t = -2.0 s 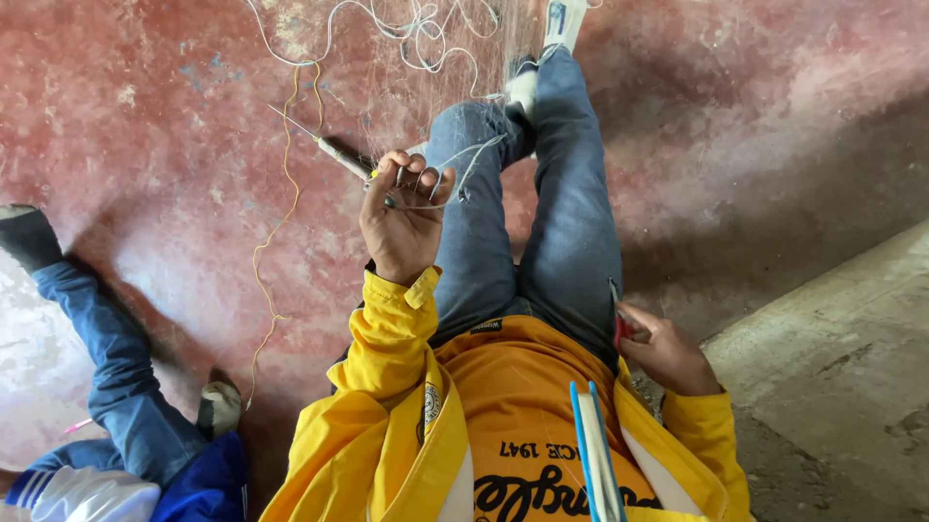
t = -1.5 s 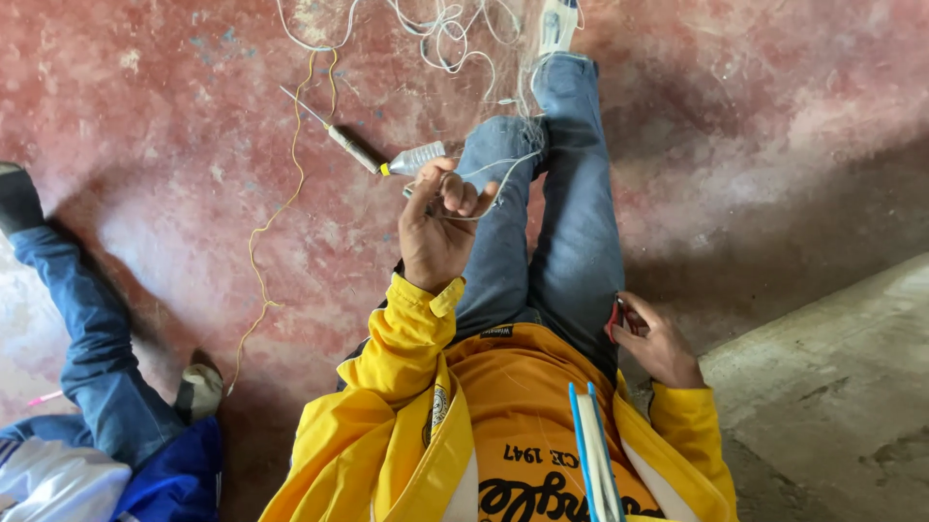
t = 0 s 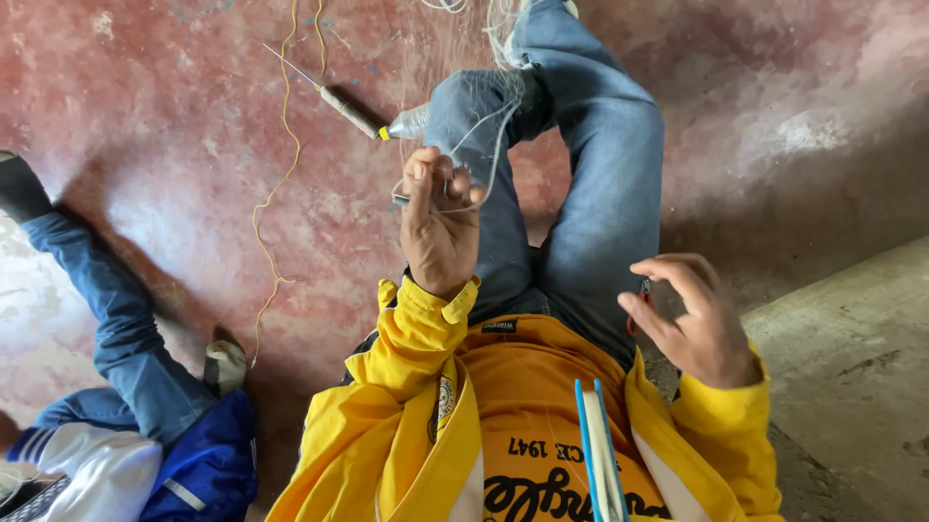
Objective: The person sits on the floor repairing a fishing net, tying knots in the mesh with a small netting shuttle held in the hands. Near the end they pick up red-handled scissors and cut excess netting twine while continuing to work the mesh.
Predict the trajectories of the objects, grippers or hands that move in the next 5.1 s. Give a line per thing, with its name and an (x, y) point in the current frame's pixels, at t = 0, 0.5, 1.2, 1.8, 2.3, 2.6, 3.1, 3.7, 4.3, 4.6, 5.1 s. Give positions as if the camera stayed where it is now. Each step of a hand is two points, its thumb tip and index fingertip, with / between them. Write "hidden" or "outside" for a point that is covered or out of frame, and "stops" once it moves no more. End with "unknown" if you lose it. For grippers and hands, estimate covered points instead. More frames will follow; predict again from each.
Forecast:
fishing net with white cord and weights: (472, 109) (497, 137) (529, 134) (520, 142) (525, 145) (528, 139) (514, 138) (511, 146) (508, 138) stops
blue netting shuttle: (599, 449) (602, 426) (560, 252) (552, 242) (529, 235) (535, 225) (717, 188) (576, 254) (670, 281) (641, 255) (597, 235)
left hand: (417, 170)/(429, 154) (456, 201)/(474, 199) (475, 228)/(496, 228) (473, 240)/(486, 245) (498, 249)/(499, 257) (517, 245)/(507, 252) (527, 227)/(488, 244) (516, 224)/(481, 244) (512, 225)/(477, 239) (500, 226)/(465, 237) (519, 233)/(481, 250)
right hand: (626, 298)/(634, 266) (620, 414)/(604, 422) (567, 258)/(555, 256) (562, 270)/(551, 247) (567, 257)/(556, 232) (551, 248)/(542, 229) (726, 233)/(724, 214) (525, 272)/(509, 277) (591, 336)/(590, 322) (559, 276)/(571, 242) (558, 226)/(546, 220)

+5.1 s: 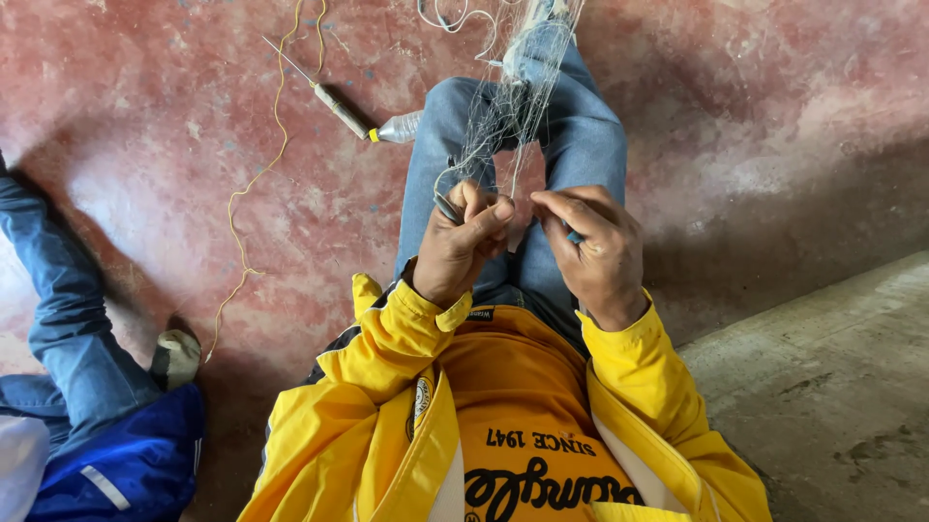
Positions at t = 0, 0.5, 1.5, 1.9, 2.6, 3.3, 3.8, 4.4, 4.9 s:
fishing net with white cord and weights: (505, 119) (506, 123) (503, 124) (509, 122) (510, 111) (493, 109) (527, 113) (552, 120) (521, 121)
blue netting shuttle: (573, 235) (609, 215) (573, 218) (572, 215) (568, 208) (511, 368) (542, 305) (581, 225) (732, 201)
left hand: (508, 209)/(471, 223) (513, 210)/(481, 224) (524, 214)/(490, 226) (524, 213)/(490, 228) (520, 208)/(483, 230) (484, 190)/(445, 216) (497, 208)/(472, 227) (476, 179)/(501, 246) (488, 206)/(478, 226)
right hand: (545, 201)/(535, 193) (571, 208)/(562, 208) (541, 206)/(537, 203) (544, 205)/(539, 203) (530, 206)/(529, 187) (465, 358)/(447, 361) (573, 335)/(500, 302) (584, 233)/(597, 216) (743, 204)/(723, 198)

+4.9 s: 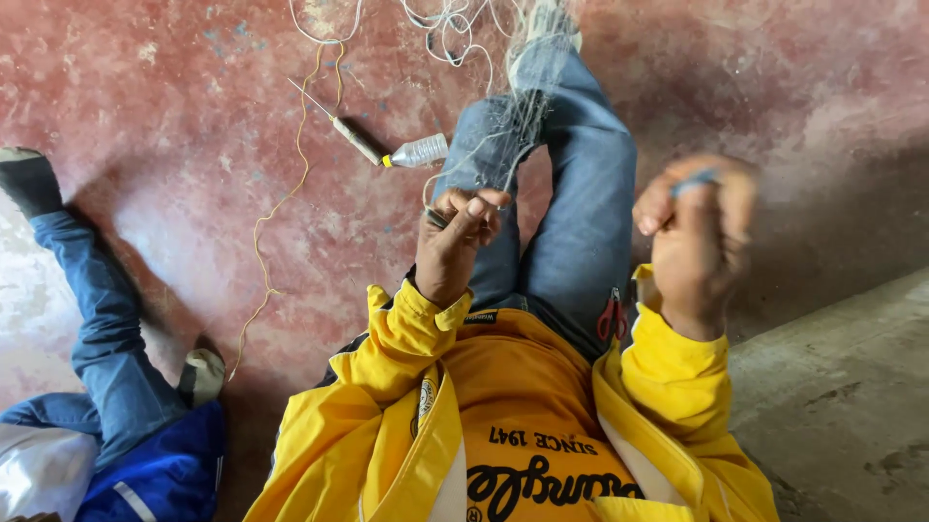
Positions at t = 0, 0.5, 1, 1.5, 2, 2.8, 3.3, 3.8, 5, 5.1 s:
fishing net with white cord and weights: (504, 128) (479, 127) (477, 130) (483, 138) (511, 136) (484, 133) (474, 136) (457, 137) (479, 144) (483, 142)
blue netting shuttle: (691, 183) (644, 225) (641, 304) (570, 259) (512, 222) (558, 267) (656, 264) (633, 241) (526, 252) (530, 253)
left hand: (478, 205)/(470, 225) (448, 197)/(441, 218) (447, 203)/(440, 222) (474, 234)/(458, 230) (450, 207)/(486, 242) (489, 216)/(466, 224) (471, 209)/(447, 223) (445, 205)/(446, 212) (416, 216)/(423, 216) (420, 213)/(425, 213)
right hand: (699, 184)/(683, 181) (615, 228)/(622, 249) (612, 318)/(619, 331) (520, 300)/(487, 301) (520, 222)/(529, 213) (523, 276)/(519, 264) (623, 261)/(625, 262) (629, 216)/(630, 232) (500, 250)/(495, 249) (506, 252)/(498, 250)

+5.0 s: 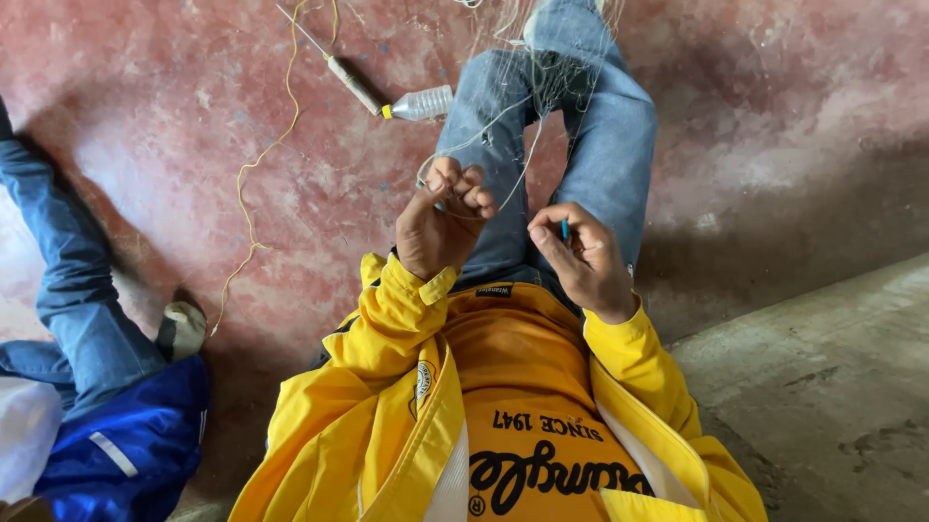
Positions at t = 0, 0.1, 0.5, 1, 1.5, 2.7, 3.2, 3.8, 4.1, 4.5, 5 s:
fishing net with white cord and weights: (520, 104) (524, 103) (520, 101) (519, 90) (539, 86) (548, 89) (525, 74) (532, 79) (533, 83) (524, 77) (544, 82)
blue netting shuttle: (565, 231) (567, 232) (571, 230) (572, 233) (607, 244) (599, 228) (690, 139) (602, 100) (735, 109) (727, 180) (654, 181)
left hand: (442, 181)/(449, 182) (447, 178)/(451, 179) (450, 183)/(457, 181) (457, 178)/(462, 180) (488, 156)/(499, 156) (463, 180)/(468, 193) (451, 184)/(456, 192) (484, 192)/(486, 194) (484, 185)/(476, 198) (469, 174)/(455, 188) (540, 176)/(489, 198)
right hand: (536, 227)/(530, 225) (541, 229)/(532, 227) (544, 224)/(537, 224) (548, 235)/(541, 234) (583, 246)/(576, 247) (577, 231)/(572, 224) (685, 148)/(664, 133) (621, 108)/(625, 73) (752, 105)/(737, 80) (717, 190)/(684, 170) (546, 248)/(518, 225)

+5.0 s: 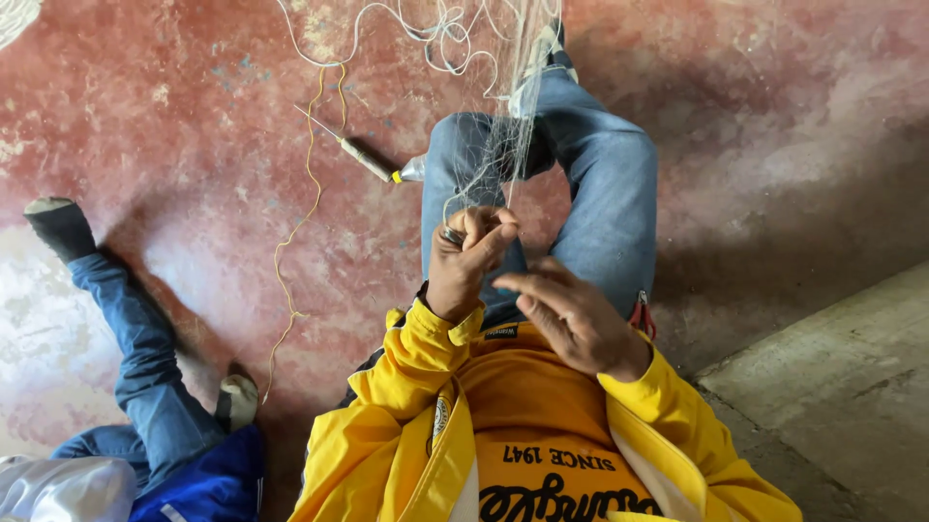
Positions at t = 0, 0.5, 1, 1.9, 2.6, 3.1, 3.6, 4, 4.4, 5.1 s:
fishing net with white cord and weights: (501, 148) (508, 146) (510, 142) (482, 144) (481, 145) (477, 142) (495, 129) (497, 130) (500, 131) (501, 120)
blue netting shuttle: (611, 221) (542, 233) (529, 226) (557, 278) (568, 332) (621, 294) (638, 290) (577, 230) (529, 183) (623, 174)
left hand: (514, 229)/(470, 254) (508, 227)/(476, 251) (514, 231)/(482, 252) (472, 218)/(454, 241) (493, 208)/(454, 230) (468, 202)/(440, 213) (522, 212)/(503, 187) (481, 169)/(495, 195) (490, 173)/(501, 195) (492, 162)/(500, 184)
right hand: (523, 295)/(496, 277) (542, 236)/(531, 210) (545, 220)/(532, 199) (539, 278)/(533, 268) (536, 331)/(522, 328) (581, 290)/(572, 290) (607, 296)/(589, 282) (545, 183)/(536, 173) (520, 187)/(521, 168) (633, 186)/(610, 173)

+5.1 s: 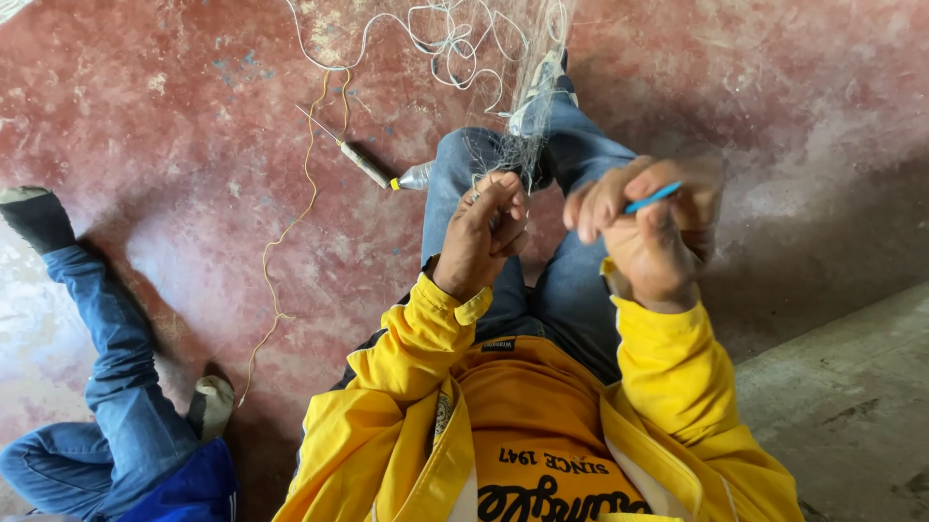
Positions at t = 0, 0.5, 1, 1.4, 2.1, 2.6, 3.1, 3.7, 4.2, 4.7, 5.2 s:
fishing net with white cord and weights: (523, 138) (519, 137) (520, 140) (512, 141) (509, 142) (511, 140) (489, 156) (491, 177) (492, 180) (414, 164) (436, 156)
blue netting shuttle: (650, 199) (531, 186) (531, 178) (725, 213) (604, 284) (565, 344) (569, 315) (546, 316) (542, 325) (520, 351) (473, 381)
left hand: (510, 177)/(517, 199) (504, 178)/(513, 200) (516, 182)/(522, 199) (499, 170)/(506, 201) (498, 164)/(516, 170) (510, 178)/(514, 173) (457, 189)/(466, 188) (434, 225)/(445, 225) (433, 230)/(442, 227) (393, 269)/(393, 266) (392, 282)/(389, 280)
right hand: (661, 211)/(637, 197) (545, 182)/(530, 176) (536, 183)/(522, 166) (725, 221)/(710, 213) (573, 285)/(566, 285) (535, 338)/(524, 339) (540, 314)/(529, 309) (525, 318)/(514, 309) (521, 329)/(512, 316) (513, 366)/(497, 349) (463, 400)/(447, 371)

